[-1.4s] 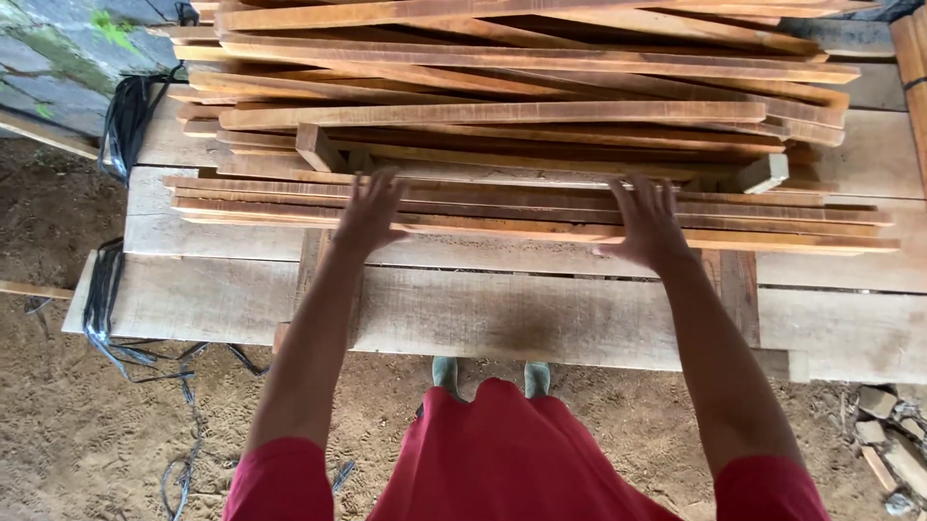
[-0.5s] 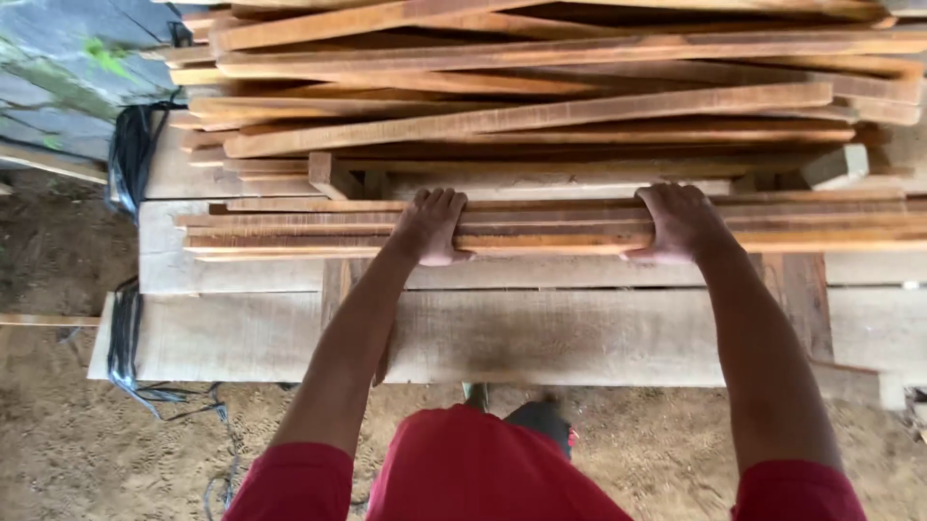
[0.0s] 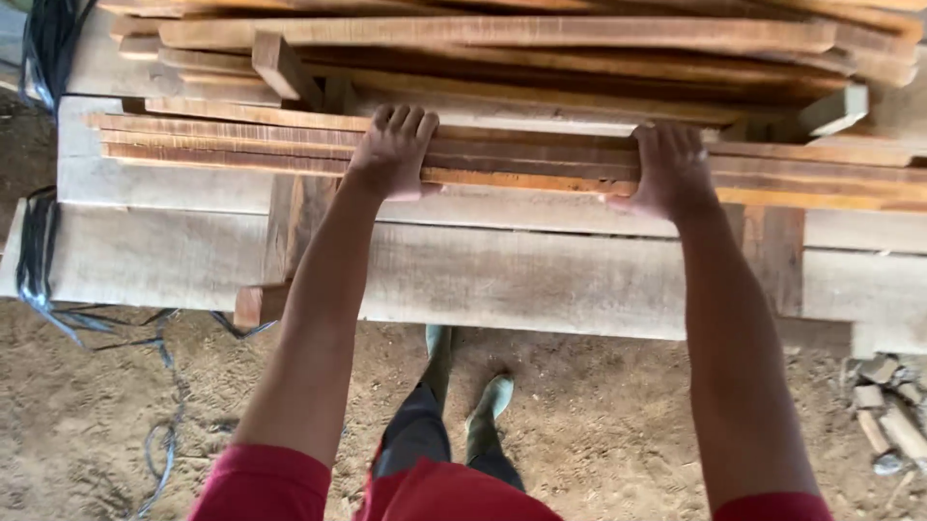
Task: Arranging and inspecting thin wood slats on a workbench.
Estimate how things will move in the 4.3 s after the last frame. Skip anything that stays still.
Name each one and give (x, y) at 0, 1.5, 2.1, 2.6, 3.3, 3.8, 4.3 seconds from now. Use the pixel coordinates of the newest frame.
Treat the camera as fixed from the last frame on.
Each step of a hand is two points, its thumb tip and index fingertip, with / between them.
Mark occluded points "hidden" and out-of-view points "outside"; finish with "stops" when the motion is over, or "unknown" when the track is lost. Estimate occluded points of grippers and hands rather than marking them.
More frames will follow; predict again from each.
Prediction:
short reddish wood slat: hidden (529, 173) (546, 149) (538, 146) (542, 149) (523, 226) (525, 241)
left hand: (432, 172)/(427, 120) (399, 151)/(414, 127) (400, 142)/(420, 101) (407, 152)/(422, 107) (414, 146)/(418, 132) (414, 229)/(413, 201) (411, 238)/(409, 226)
right hand: (607, 193)/(636, 129) (661, 205)/(685, 140) (667, 194)/(691, 120) (662, 183)/(692, 124) (665, 174)/(678, 148) (624, 244)/(635, 220) (633, 252)/(639, 242)

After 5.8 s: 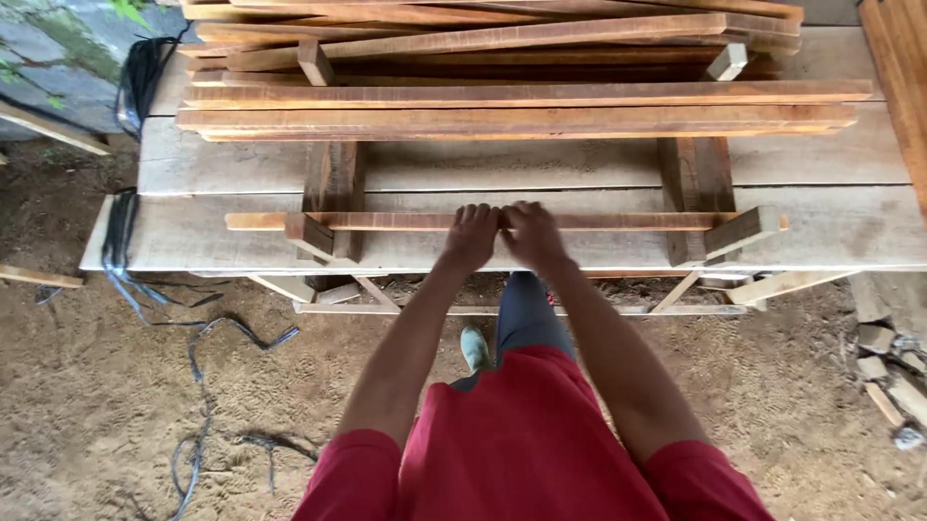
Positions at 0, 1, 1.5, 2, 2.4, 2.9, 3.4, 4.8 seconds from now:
long orange wood slat: (517, 117) (517, 117) (517, 117) (504, 111) (502, 139) (506, 178) (509, 194) (514, 220)
left hand: (485, 230)/(488, 218) (406, 209)/(395, 211) (406, 203)/(396, 210) (411, 142)/(399, 110) (404, 161)/(395, 134) (416, 198)/(404, 179) (405, 191)/(390, 195) (476, 232)/(477, 218)
right hand: (508, 230)/(508, 220) (603, 209)/(613, 211) (600, 200)/(612, 209) (593, 148)/(603, 110) (599, 164)/(609, 136) (589, 194)/(606, 179) (601, 190)/(615, 194) (562, 224)/(564, 219)

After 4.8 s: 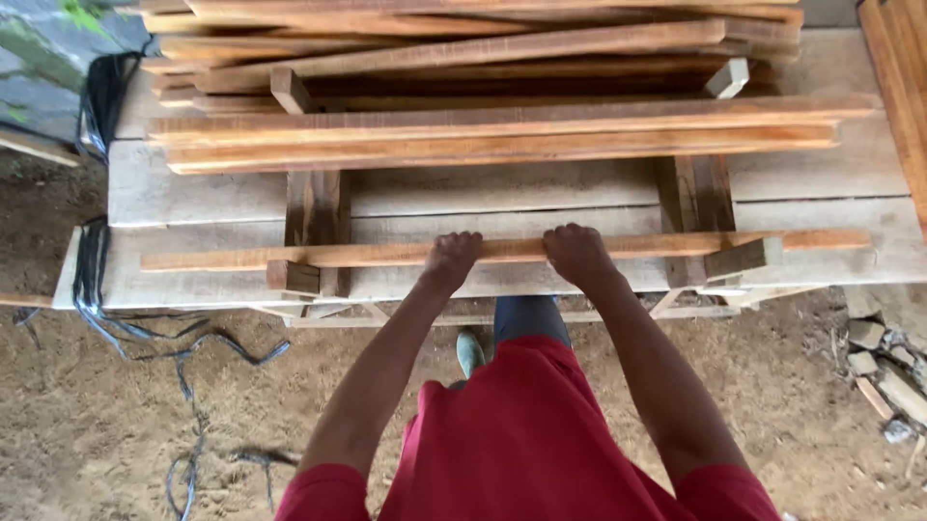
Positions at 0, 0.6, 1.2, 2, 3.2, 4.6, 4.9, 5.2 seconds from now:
left hand: (468, 257)/(469, 243) (404, 264)/(403, 245) (399, 193)/(394, 183) (395, 150)/(377, 104) (384, 210)/(383, 219) (380, 208)/(379, 219) (379, 208)/(377, 221) (383, 211)/(382, 215)
right hand: (556, 252)/(559, 247) (614, 255)/(612, 235) (613, 184)/(619, 172) (611, 137)/(624, 107) (616, 210)/(624, 215) stops

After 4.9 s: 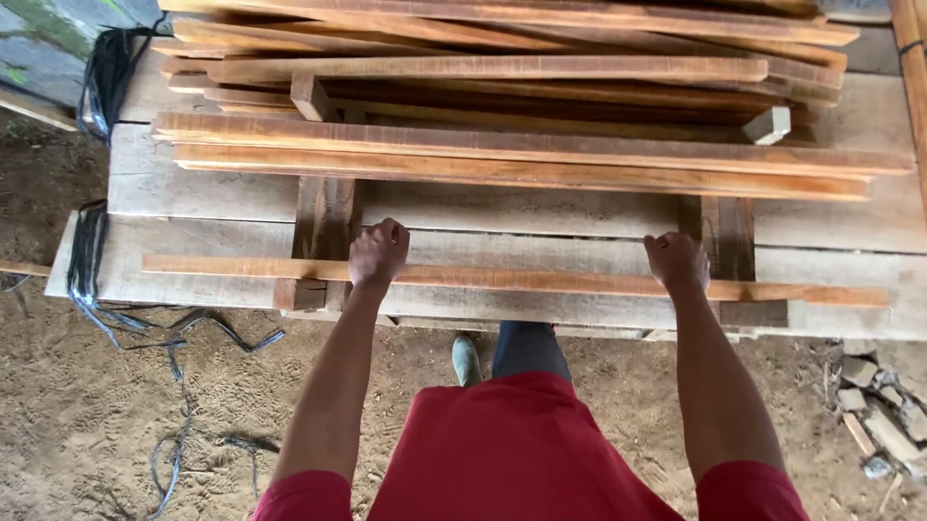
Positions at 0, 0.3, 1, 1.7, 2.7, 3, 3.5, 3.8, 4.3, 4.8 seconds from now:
thin orange wood slat: (520, 172) (520, 172) (524, 188) (525, 229) (521, 265) (512, 264) stops
long brown wood slat: hidden hidden (541, 137) (541, 137) (541, 137) (541, 137) (535, 134) (516, 194) (528, 243) (529, 253)
left hand: (401, 235)/(398, 247) (405, 238)/(403, 241) (423, 201)/(411, 171) (423, 234)/(416, 212) (414, 262)/(402, 272) (426, 242)/(419, 241) (409, 159)/(406, 127) (406, 206)/(399, 185) (412, 232)/(398, 236) (393, 227)/(388, 239)
right hand: (646, 246)/(652, 252) (643, 248)/(650, 254) (621, 204)/(629, 181) (619, 246)/(630, 230) (609, 270)/(608, 271) (608, 228)/(612, 225) (629, 167)/(642, 140) (615, 216)/(628, 197) (619, 242)/(627, 243) (632, 245)/(643, 256)

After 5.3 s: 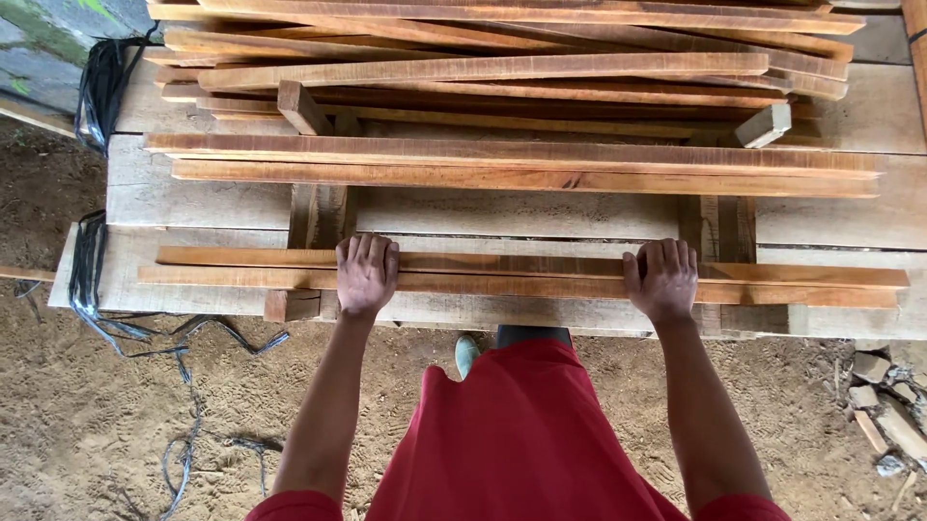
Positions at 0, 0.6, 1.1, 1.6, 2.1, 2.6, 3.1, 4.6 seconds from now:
long brown wood slat: (527, 265) (524, 269) (516, 237) (522, 247) (525, 247) (527, 270) (534, 258) (534, 258)
left hand: (395, 244)/(389, 248) (407, 247)/(393, 258) (424, 242)/(401, 228) (422, 251)/(409, 246) (432, 254)/(404, 237) (423, 263)/(407, 266) (439, 218)/(430, 220) (428, 189)/(427, 162)
right hand: (627, 252)/(644, 260) (621, 254)/(641, 266) (596, 251)/(619, 230) (594, 258)/(610, 254) (597, 258)/(625, 242) (603, 261)/(628, 267) (618, 213)/(634, 232) (609, 195)/(612, 166)

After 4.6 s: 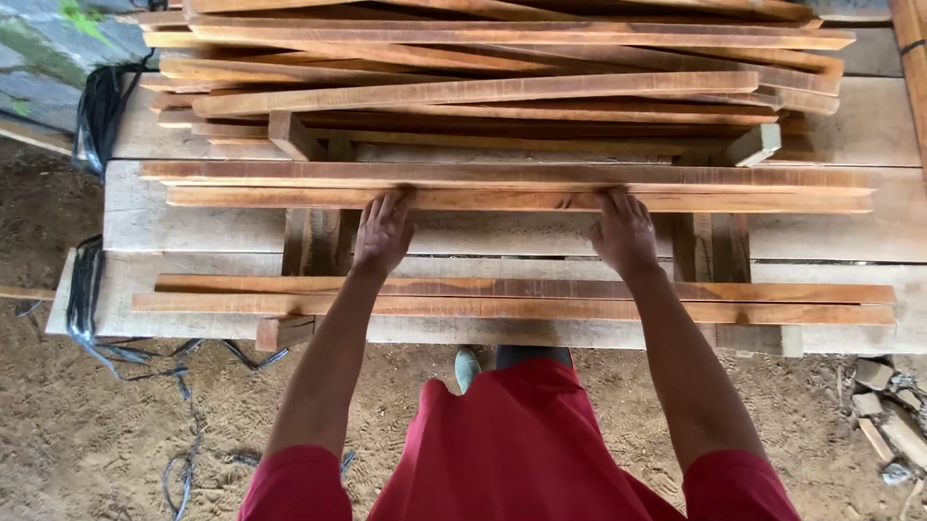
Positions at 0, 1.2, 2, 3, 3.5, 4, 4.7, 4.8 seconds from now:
orange wood slat with a dark knot: (519, 200) (514, 234) (512, 269) (520, 278) (520, 278) hidden hidden hidden
dark brown wood slat: (507, 175) (507, 175) (507, 175) (505, 211) (504, 260) (507, 279) stops
left hand: (414, 222)/(413, 195) (411, 233)/(405, 218) (397, 271)/(386, 275) (397, 218)/(386, 198) (403, 245)/(391, 251) (389, 256)/(379, 258) (396, 216)/(388, 211) (398, 217)/(390, 193)
right hand: (595, 224)/(597, 196) (584, 247)/(602, 233) (597, 280)/(606, 282) (616, 216)/(621, 198) (604, 256)/(617, 254) (609, 271)/(628, 273) (624, 215)/(634, 212) (621, 220)/(632, 200)

